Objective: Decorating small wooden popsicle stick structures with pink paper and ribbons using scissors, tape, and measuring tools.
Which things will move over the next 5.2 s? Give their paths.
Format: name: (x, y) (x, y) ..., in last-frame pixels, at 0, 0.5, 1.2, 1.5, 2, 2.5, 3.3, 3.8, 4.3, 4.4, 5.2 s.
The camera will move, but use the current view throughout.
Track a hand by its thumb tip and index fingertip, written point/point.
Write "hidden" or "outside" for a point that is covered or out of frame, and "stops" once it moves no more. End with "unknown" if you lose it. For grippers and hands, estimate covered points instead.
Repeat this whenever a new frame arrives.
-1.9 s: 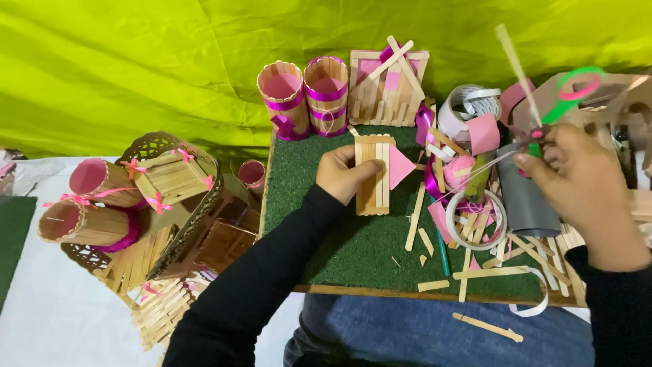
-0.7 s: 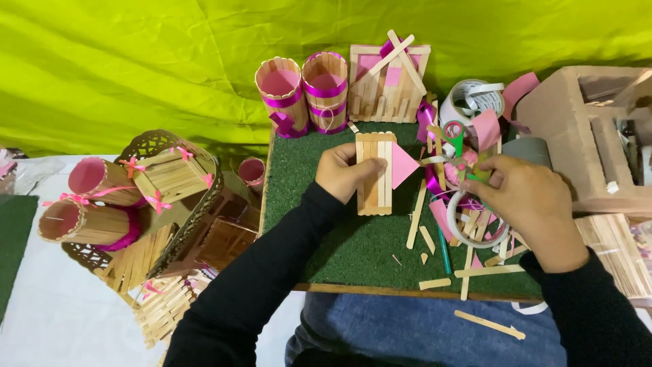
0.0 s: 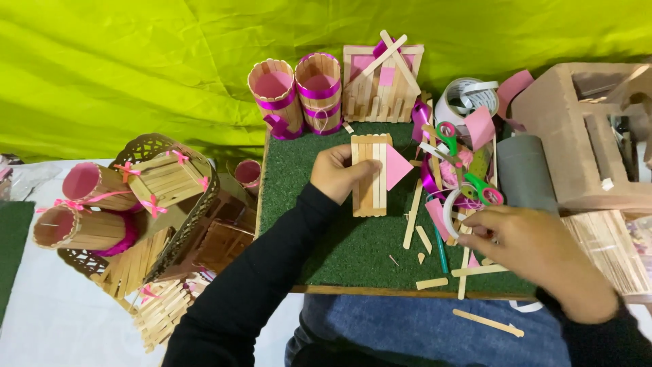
small popsicle stick panel: (370, 175) (395, 201) (395, 212) (377, 209) (359, 206) (364, 239) stops
pink paper square: (394, 167) (428, 212) (408, 206) (407, 206) (411, 219) stops
thin white tape roll: (470, 216) (460, 219) (447, 224) (447, 223) (448, 221) (460, 218) (478, 209) (423, 237) (391, 252) (380, 242) (380, 216)
left hand: (377, 164)/(379, 154) (404, 215)/(412, 212) (398, 207)/(396, 199) (396, 202)/(391, 182) (369, 201)/(353, 159) (410, 216)/(405, 182) (425, 201)/(436, 163) (426, 213)/(427, 194) (420, 235)/(434, 220) (415, 226)/(427, 207) (415, 211)/(420, 182)
right hand: (461, 241)/(463, 224) (459, 206)/(446, 187) (425, 198)/(422, 177) (410, 204)/(407, 179) (446, 204)/(445, 202) (460, 251)/(462, 236) (524, 204)/(511, 213) (461, 269)/(456, 259) (470, 203)/(451, 197) (471, 212)/(464, 220) (482, 200)/(472, 163)

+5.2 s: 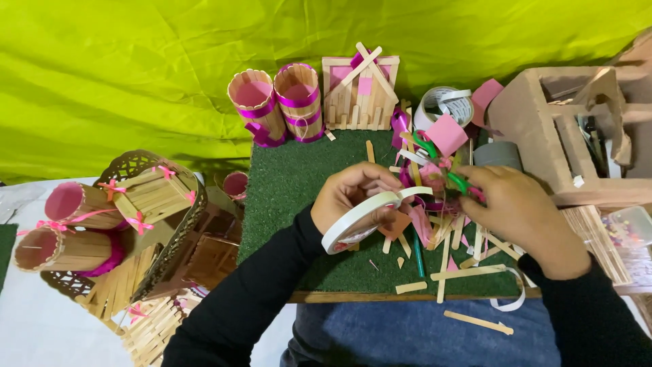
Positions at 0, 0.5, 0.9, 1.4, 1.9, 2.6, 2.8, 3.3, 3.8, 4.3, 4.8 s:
green and pink scissors: (443, 168) (507, 204) (431, 247) (433, 256) (463, 238) (437, 239) (437, 236) (437, 242) (441, 247) (435, 236) (428, 238)
thin white tape roll: (362, 222) (350, 220) (358, 219) (370, 238) (373, 241) (386, 254) (384, 255) (384, 262) (388, 267) (365, 234) (380, 255)
left hand: (395, 215)/(398, 187) (387, 213)/(394, 187) (387, 214)/(397, 187) (387, 201)/(400, 195) (392, 212)/(387, 189) (403, 226)/(395, 204) (405, 227)/(400, 212) (406, 235)/(424, 221) (410, 240)/(431, 215) (395, 212)/(401, 168) (403, 232)/(422, 202)
right hand: (463, 201)/(452, 167) (525, 267)/(498, 182) (451, 289)/(434, 240) (465, 280)/(448, 246) (496, 269)/(484, 235) (442, 283)/(441, 235) (441, 281)/(441, 238) (451, 286)/(446, 246) (445, 295)/(450, 241) (457, 266)/(458, 247) (434, 206)/(431, 192)

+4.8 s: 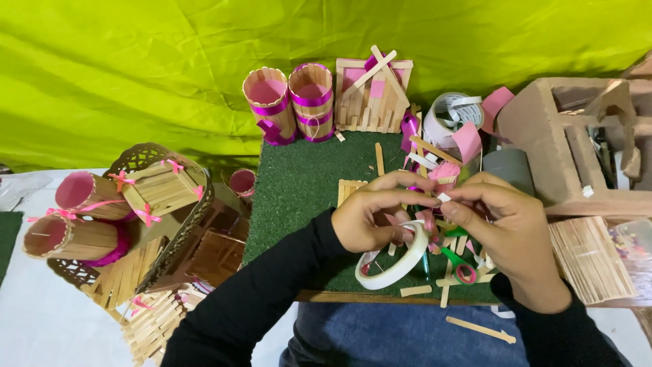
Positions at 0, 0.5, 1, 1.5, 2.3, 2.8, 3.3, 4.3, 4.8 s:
small popsicle stick panel: (350, 192) (350, 192) (350, 192) (350, 192) (369, 219) (391, 198) (373, 190) (377, 210) (367, 207)
pink paper square: (402, 224) (402, 224) (390, 218) (405, 204) (425, 183) (430, 174) (401, 192) (399, 209) (396, 200)
thin white tape roll: (392, 255) (347, 188) (313, 207) (316, 211) stops
left hand: (412, 234)/(433, 204) (351, 169)/(354, 150) (315, 182)/(322, 176) (324, 175)/(335, 163) (369, 200)/(370, 178) (370, 163)/(358, 148) (377, 174)/(357, 147) (392, 191)/(378, 152) (385, 174)/(368, 171)
right hand: (445, 209)/(442, 195) (436, 178)/(444, 143) (388, 222)/(374, 167) (413, 214)/(417, 142) (448, 194)/(445, 136) (479, 184)/(468, 129) (446, 194)/(422, 165) (422, 239)/(400, 217) (412, 230)/(395, 197)

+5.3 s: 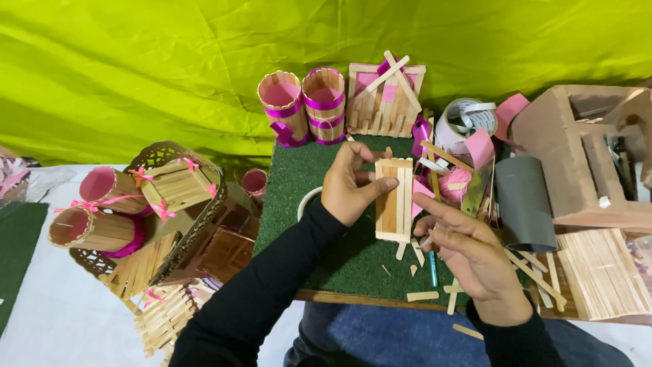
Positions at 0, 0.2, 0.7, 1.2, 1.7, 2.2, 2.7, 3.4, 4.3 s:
small popsicle stick panel: (393, 200) (389, 195) (383, 188) stops
left hand: (396, 180)/(371, 159) (394, 174)/(386, 167) (393, 185)/(385, 161) (396, 183)/(387, 163) (396, 182)/(387, 162) (397, 182)/(388, 162) (396, 183)/(388, 161) (399, 185)/(390, 164) (390, 184)/(364, 154)
right hand: (436, 234)/(418, 198) (434, 233)/(416, 195) (442, 238)/(425, 203) (435, 239)/(416, 201) (438, 238)/(419, 200) (428, 243)/(417, 203) (430, 242)/(416, 202) (429, 241)/(417, 200) (436, 220)/(422, 194)

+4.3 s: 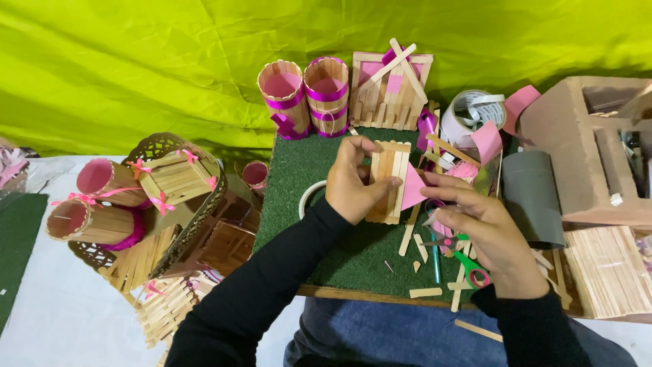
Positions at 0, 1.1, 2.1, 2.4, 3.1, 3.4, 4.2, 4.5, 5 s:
small popsicle stick panel: (387, 183) (390, 186) (387, 187) (387, 187) (386, 187) (390, 192) (399, 240) (399, 235) (398, 225)
pink paper square: (413, 189) (417, 190) (416, 191) (416, 190) (419, 191) (421, 198) (412, 265) (414, 259) (410, 246)
left hand: (392, 179)/(366, 148) (403, 186)/(379, 146) (399, 185)/(379, 146) (398, 186)/(380, 146) (397, 185)/(389, 156) (407, 192)/(397, 158) (407, 252)/(426, 191) (409, 242)/(422, 191) (405, 233)/(422, 161)
right hand: (440, 216)/(426, 190) (437, 204)/(425, 188) (442, 202)/(431, 188) (443, 202)/(432, 186) (468, 174)/(470, 167) (461, 166)/(469, 160) (414, 180)/(412, 179) (412, 186)/(408, 184) (430, 209)/(425, 155)

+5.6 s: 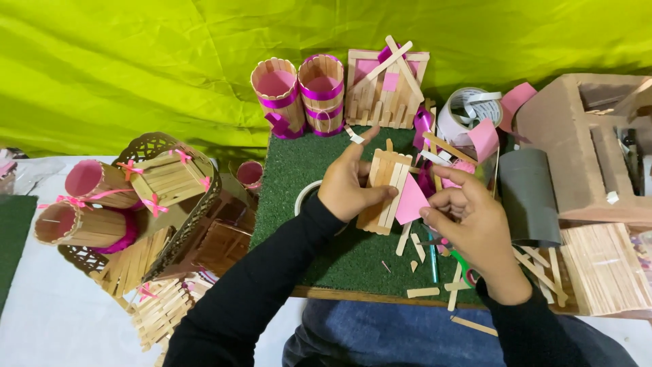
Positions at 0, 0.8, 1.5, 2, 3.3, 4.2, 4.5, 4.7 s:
pink paper square: (411, 201) (410, 200) (414, 193) (412, 188) stops
right hand: (424, 212)/(438, 163) (412, 205)/(410, 186) (424, 192)/(418, 172) (423, 188)/(423, 160) (421, 184)/(430, 149) (419, 186)/(426, 153) (417, 189)/(424, 154) (415, 192)/(423, 153)

